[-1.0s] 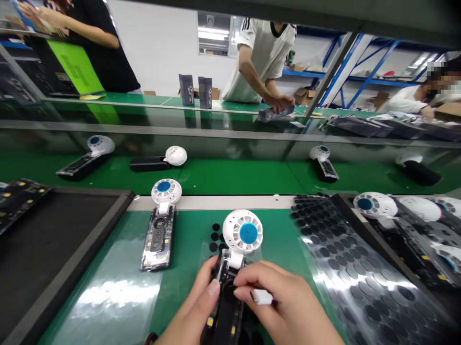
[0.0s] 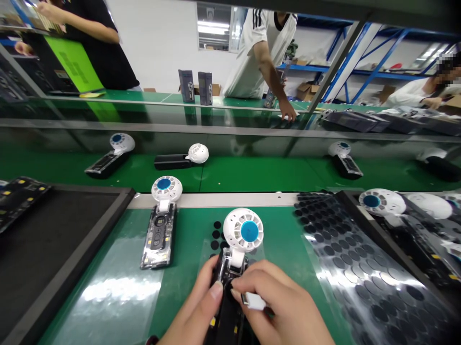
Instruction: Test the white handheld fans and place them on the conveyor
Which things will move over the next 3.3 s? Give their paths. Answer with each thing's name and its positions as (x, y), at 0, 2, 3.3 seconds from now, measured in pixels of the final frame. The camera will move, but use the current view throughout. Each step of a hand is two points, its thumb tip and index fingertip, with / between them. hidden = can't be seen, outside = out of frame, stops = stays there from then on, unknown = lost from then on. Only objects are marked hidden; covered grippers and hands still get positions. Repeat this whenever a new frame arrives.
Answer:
white handheld fan: (233, 271) (180, 200) (214, 137)
white handheld fan: (183, 158) (183, 158) (229, 176)
white USB charging cable: (254, 301) hidden (246, 239)
left hand: (214, 273)/(226, 256) (194, 191)/(200, 194) (241, 167)/(240, 169)

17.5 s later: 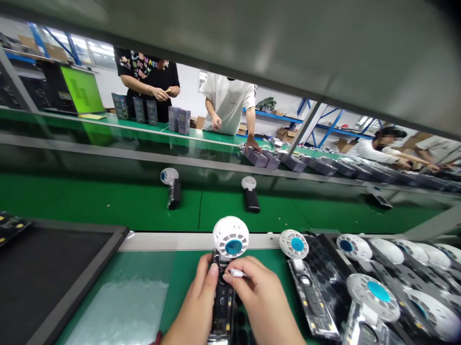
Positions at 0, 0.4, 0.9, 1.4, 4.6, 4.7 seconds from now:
white handheld fan: (226, 275) (225, 274) (226, 275) (227, 277) (228, 197) (228, 197)
white handheld fan: (172, 188) (172, 188) (172, 188) (172, 188) hidden (237, 308)
white USB charging cable: (236, 273) (233, 276) (238, 280) (261, 266) (270, 299) (257, 305)
left hand: (218, 259)/(221, 258) (217, 258)/(222, 260) (214, 263)/(221, 253) (223, 266)/(222, 257) unknown
right hand: (227, 274)/(223, 278) (227, 276)/(222, 279) (231, 276)/(224, 281) (262, 267)/(251, 260) (255, 302)/(252, 301) (247, 308)/(244, 314)

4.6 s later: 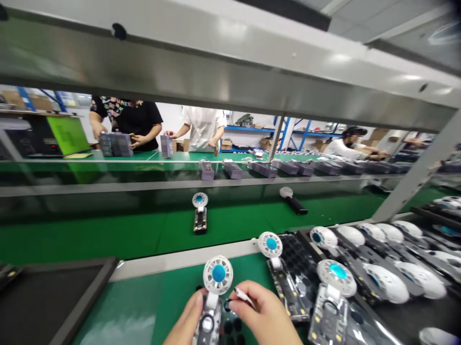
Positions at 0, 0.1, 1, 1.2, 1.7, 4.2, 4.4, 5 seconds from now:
white handheld fan: hidden (209, 304) (206, 306) (206, 307) (206, 314) (204, 215) stops
white handheld fan: (279, 273) (279, 273) (279, 273) (279, 273) (279, 273) (236, 287) (190, 291) (194, 319)
white USB charging cable: (243, 296) (233, 304) (216, 335) (216, 337) (223, 314) hidden hidden (224, 290)
right hand: (232, 302)/(229, 301) (225, 309)/(223, 315) (221, 334)/(210, 337) (222, 335)/(210, 338) (219, 328)/(214, 304) unknown

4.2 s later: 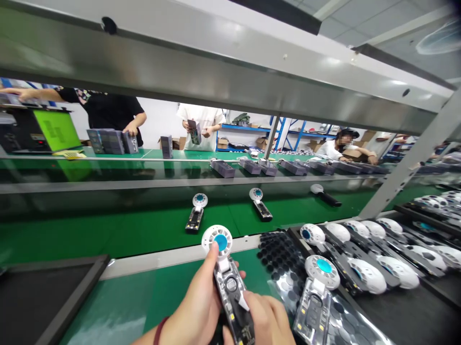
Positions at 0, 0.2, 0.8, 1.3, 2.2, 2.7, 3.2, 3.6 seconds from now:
white handheld fan: (228, 283) (182, 287) (185, 313) (186, 316) stops
white USB charging cable: hidden hidden (216, 286) (213, 287) (189, 323) (187, 330) (185, 340) (203, 302)
left hand: (218, 247)/(238, 265) (183, 245)/(203, 277) (184, 272)/(196, 295) (185, 275)/(197, 292) (189, 278)/(196, 292) (188, 279)/(196, 293) (185, 277)/(196, 295) (185, 277)/(200, 283)

